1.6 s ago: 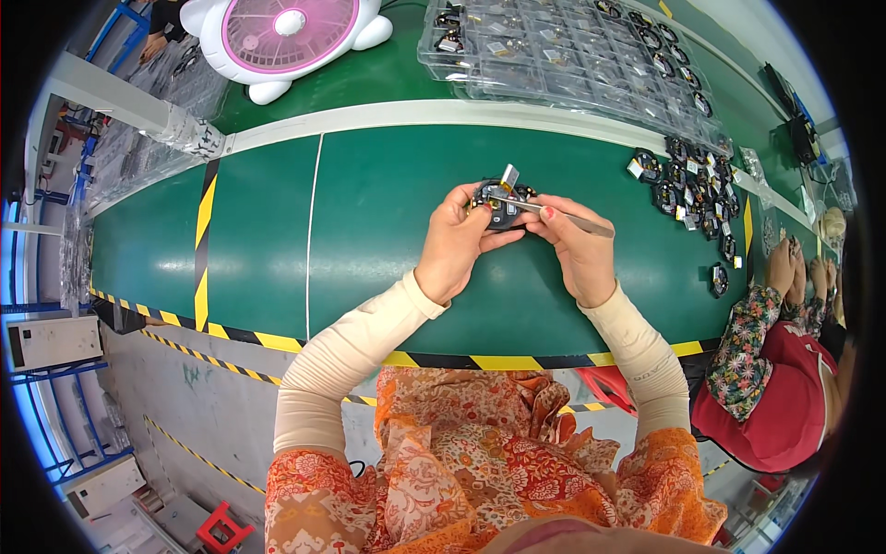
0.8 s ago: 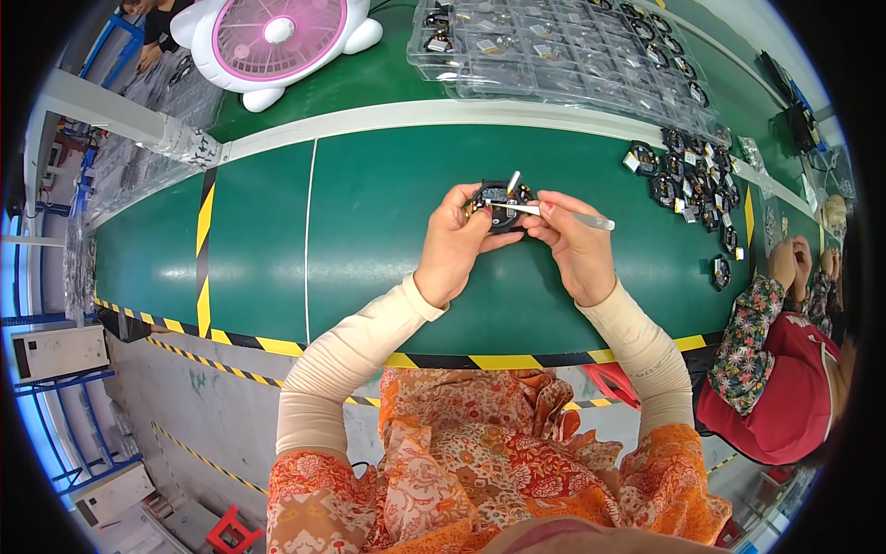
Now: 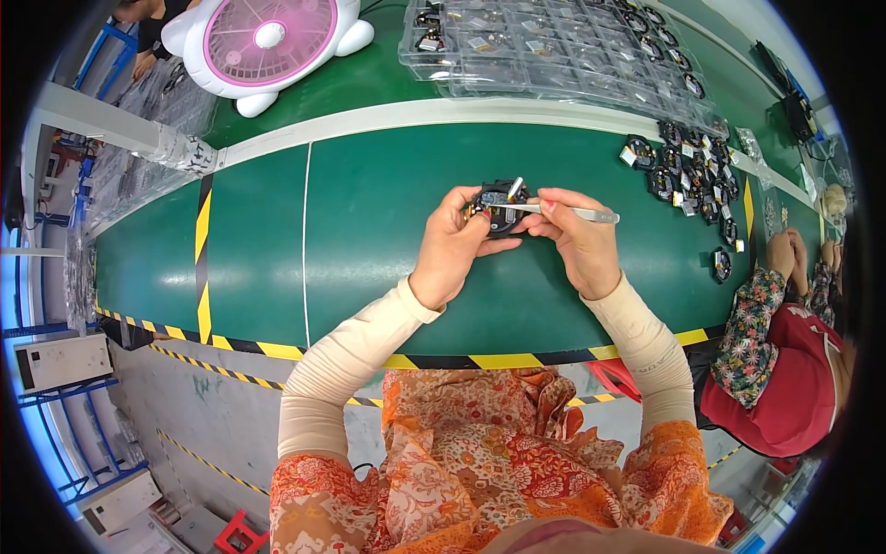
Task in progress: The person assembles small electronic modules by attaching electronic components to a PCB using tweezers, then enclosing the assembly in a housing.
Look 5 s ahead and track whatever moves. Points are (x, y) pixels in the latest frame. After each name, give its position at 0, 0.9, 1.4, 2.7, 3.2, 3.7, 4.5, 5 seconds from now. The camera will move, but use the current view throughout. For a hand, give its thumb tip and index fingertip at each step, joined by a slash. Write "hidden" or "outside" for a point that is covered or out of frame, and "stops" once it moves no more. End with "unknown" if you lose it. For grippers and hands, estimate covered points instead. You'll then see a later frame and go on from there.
metal tweezers: (556, 211) (507, 262) (507, 263) (514, 257) (546, 205) (613, 149) (507, 214) (525, 240)
round black module with battery: (500, 206) (498, 202) (497, 203) (499, 204) (504, 206) (611, 168) stops
round black module with battery: hidden hidden hidden hidden hidden (507, 202) (514, 207) (503, 225)
left hand: (487, 213)/(495, 194) (467, 183)/(491, 182) (464, 183)/(489, 182) (462, 184)/(496, 179) (467, 187)/(502, 179) (443, 177)/(457, 163) (466, 190)/(472, 167) (492, 214)/(504, 193)
right hand: (552, 204)/(538, 191) (501, 257)/(489, 263) (499, 256)/(489, 266) (502, 250)/(495, 263) (527, 217)/(537, 187) (593, 167)/(616, 147) (503, 222)/(515, 206) (523, 229)/(524, 216)

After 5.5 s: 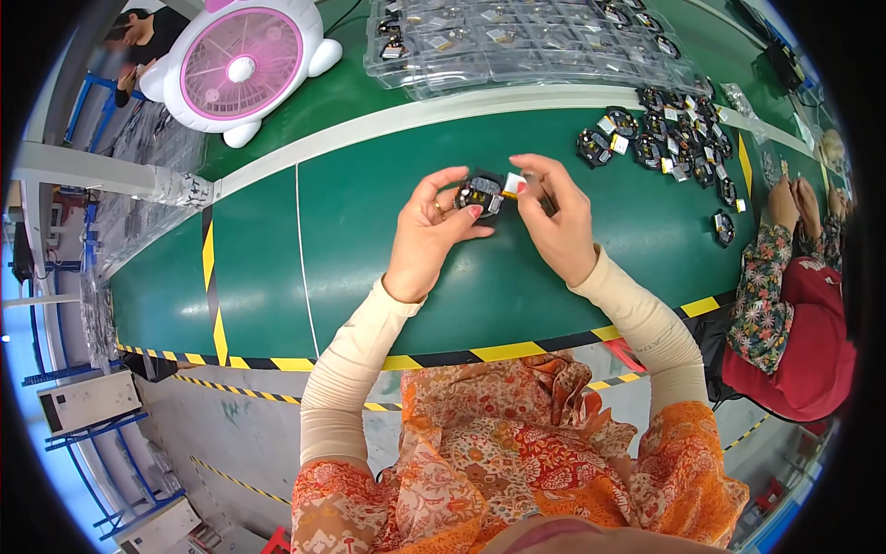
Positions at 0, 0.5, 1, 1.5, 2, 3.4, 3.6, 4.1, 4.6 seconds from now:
metal tweezers: (545, 198) (524, 195) (556, 189) (533, 205) (536, 180) (521, 196) (524, 203) (518, 210) (518, 196)
round black module with battery: (480, 195) (480, 209) (463, 203) (469, 205) (469, 205) (462, 201) stops
left hand: (472, 208)/(468, 174) (469, 209)/(478, 180) (459, 202)/(473, 183) (462, 206)/(475, 187) (459, 203)/(475, 184) stops
right hand: (523, 190)/(518, 163) (510, 197)/(504, 176) (560, 169)/(533, 176) (511, 207)/(498, 195) (531, 177)/(516, 163) (518, 189)/(500, 182) (512, 201)/(497, 192) (503, 213)/(490, 197) (514, 192)/(495, 184)

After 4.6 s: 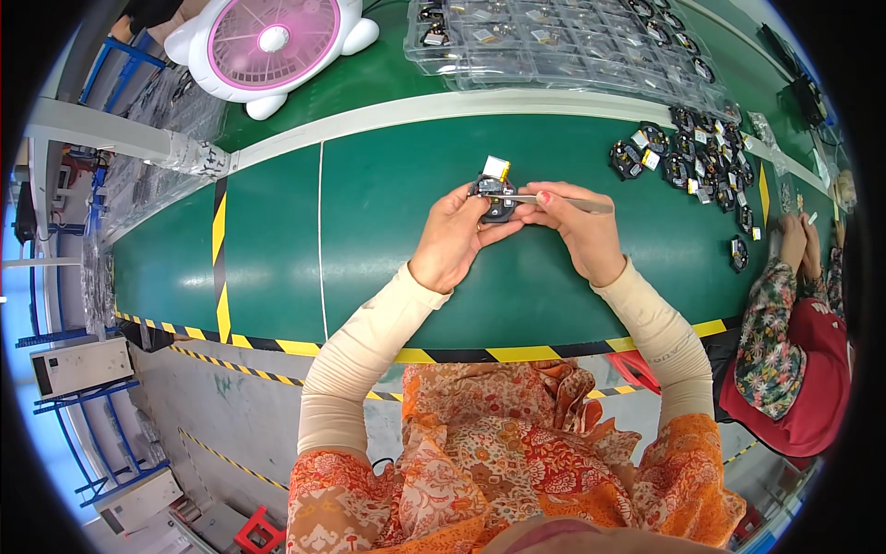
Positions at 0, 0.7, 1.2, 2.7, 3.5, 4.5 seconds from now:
metal tweezers: (551, 199) (554, 196) (553, 197) (569, 198) stops
right hand: (548, 195)/(529, 184) (551, 192)/(534, 180) (551, 191)/(535, 179) (566, 192)/(553, 177) stops

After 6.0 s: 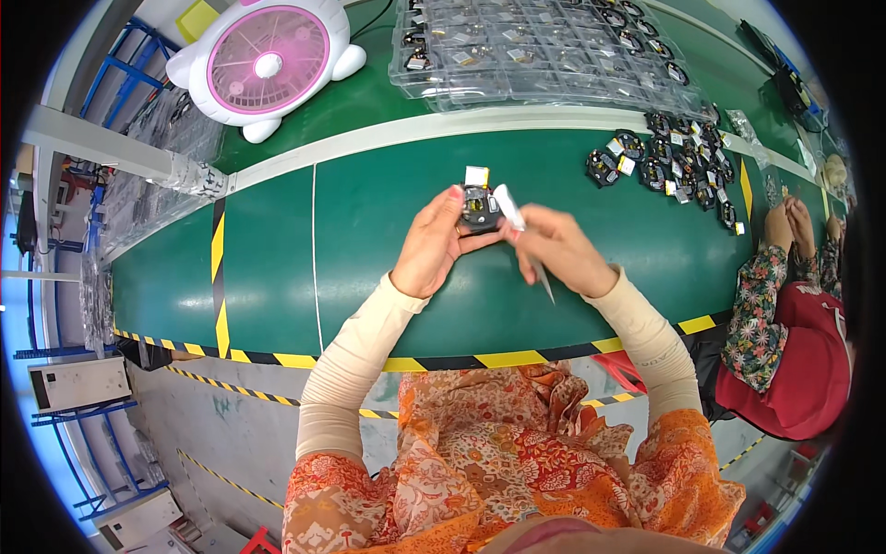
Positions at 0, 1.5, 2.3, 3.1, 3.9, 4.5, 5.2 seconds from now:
metal tweezers: (525, 241) (545, 224) (544, 224) (544, 225) (545, 228) (541, 197) (505, 316)
round black module with battery: (479, 208) (491, 225) (487, 229) (487, 229) (490, 233) (510, 213) (606, 189)
left hand: (463, 194)/(485, 190) (484, 225)/(476, 222) (485, 228)/(474, 227) (489, 226)/(473, 209) (482, 228)/(476, 203) (483, 223)/(482, 189) (593, 224)/(618, 160)
right hand: (511, 235)/(500, 237) (513, 230)/(508, 211) (512, 238)/(508, 218) (512, 242)/(511, 224) (513, 244)/(510, 227) (519, 211)/(513, 190) (506, 269)/(485, 261)

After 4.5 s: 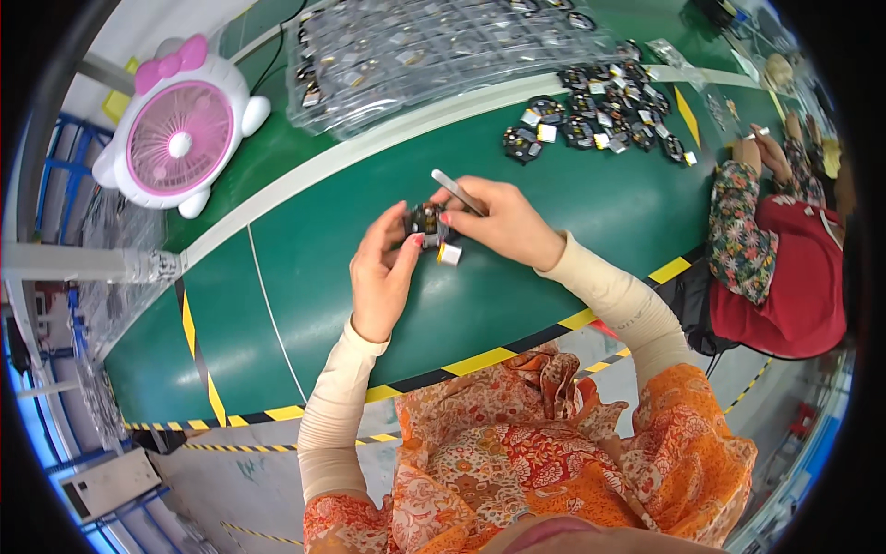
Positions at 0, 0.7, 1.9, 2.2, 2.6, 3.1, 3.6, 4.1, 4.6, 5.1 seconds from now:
metal tweezers: (464, 195) (445, 332) hidden hidden hidden outside (547, 22) hidden hidden hidden
round black module with battery: (428, 226) (528, 167) (685, 162) (685, 162) (685, 162) hidden hidden hidden hidden hidden
stack of round black modules: hidden hidden (507, 8) outside outside outside outside stops
stack of round black modules: hidden hidden (538, 31) (538, 31) (538, 31) (538, 31) (538, 31) (535, 32) (535, 30) (523, 7)
left hand: (414, 238)/(404, 206) (532, 203)/(539, 131) (514, 14)/(487, 14) (508, 1)/outside outside outside outside outside outside outside
right hand: (444, 216)/(433, 197) (434, 285)/(403, 288) (524, 280)/(551, 223) (597, 298)/(651, 230) (605, 201)/(643, 90) outside (563, 37)/(571, 39) (547, 8)/(563, 14) (545, 14)/(566, 10) outside

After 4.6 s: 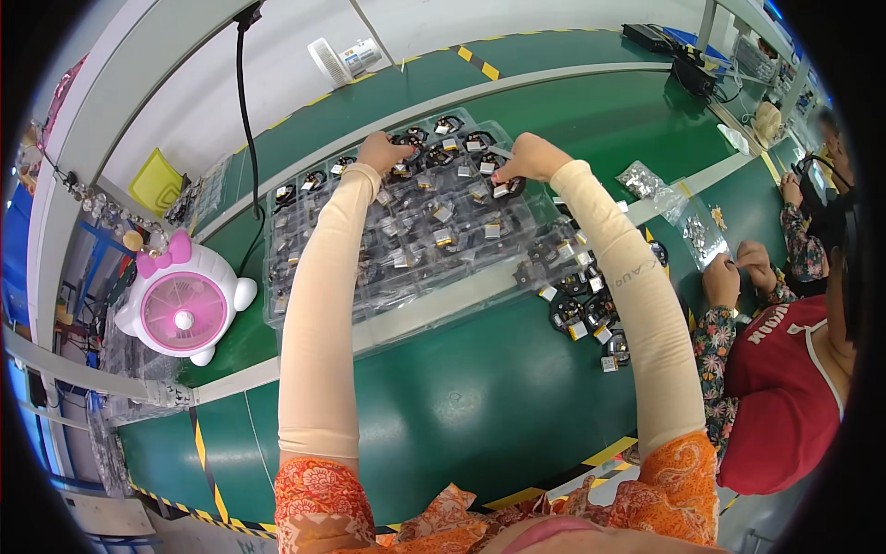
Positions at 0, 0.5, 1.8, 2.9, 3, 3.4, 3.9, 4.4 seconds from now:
metal tweezers: hidden hidden hidden hidden hidden (514, 92) (406, 278) (375, 352)
stack of round black modules: (407, 147) (411, 145) (452, 151) (430, 146) (426, 148) (419, 129) (343, 407) (316, 373)
stack of round black modules: (503, 176) (491, 148) (492, 134) (481, 135) (479, 134) (499, 110) (425, 308) (391, 350)
left hand: (413, 152)/(394, 152) (420, 147)/(398, 137) (464, 156)/(442, 159) (441, 139)/(438, 144) (438, 140)/(434, 145) (421, 118)/(422, 122) (342, 408)/(338, 384) (317, 382)/(295, 361)
right hand: (496, 180)/(522, 163) (485, 155)/(503, 147) (477, 137)/(498, 132) (466, 137)/(484, 138) (464, 138)/(485, 138) (485, 104)/(501, 110) (394, 344)/(408, 329) (365, 383)/(369, 371)

